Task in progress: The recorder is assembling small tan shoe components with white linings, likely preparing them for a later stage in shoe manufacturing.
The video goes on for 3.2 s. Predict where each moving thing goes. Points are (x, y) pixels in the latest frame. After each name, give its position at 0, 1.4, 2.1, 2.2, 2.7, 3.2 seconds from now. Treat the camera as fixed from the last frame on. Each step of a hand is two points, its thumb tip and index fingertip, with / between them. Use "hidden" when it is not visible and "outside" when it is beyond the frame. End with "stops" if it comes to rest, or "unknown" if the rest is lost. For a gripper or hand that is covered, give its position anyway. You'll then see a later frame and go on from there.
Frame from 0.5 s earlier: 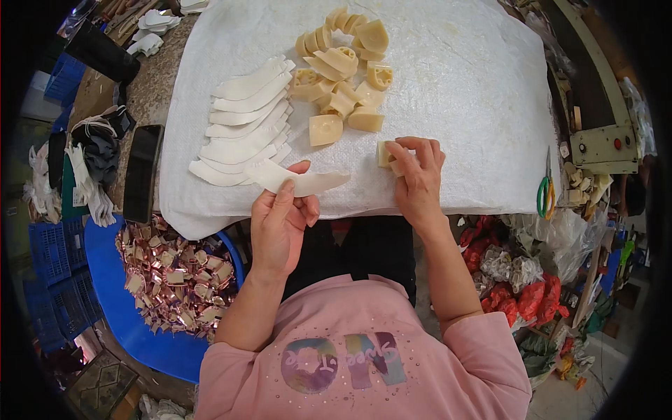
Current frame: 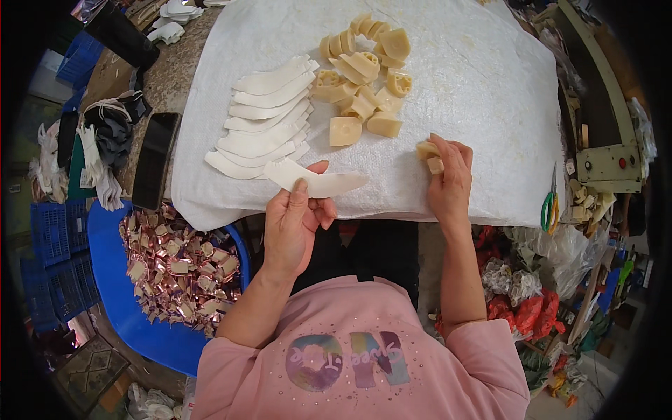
white curved lining strip: (314, 184) (330, 193) (351, 206) (353, 207) (355, 197) (357, 185)
tan plastic heel piece: (427, 151) (353, 199) (360, 205) (359, 212) (351, 208) (342, 204)
left hand: (299, 180)/(325, 166) (315, 196)/(324, 187) (345, 211)/(350, 193) (349, 213)/(352, 198) (365, 220)/(357, 217) (337, 218)/(332, 216)
right hand: (437, 163)/(432, 138) (371, 211)/(369, 200) (376, 214)/(365, 203) (374, 220)/(365, 210) (370, 236)/(365, 226) (378, 217)/(380, 199)

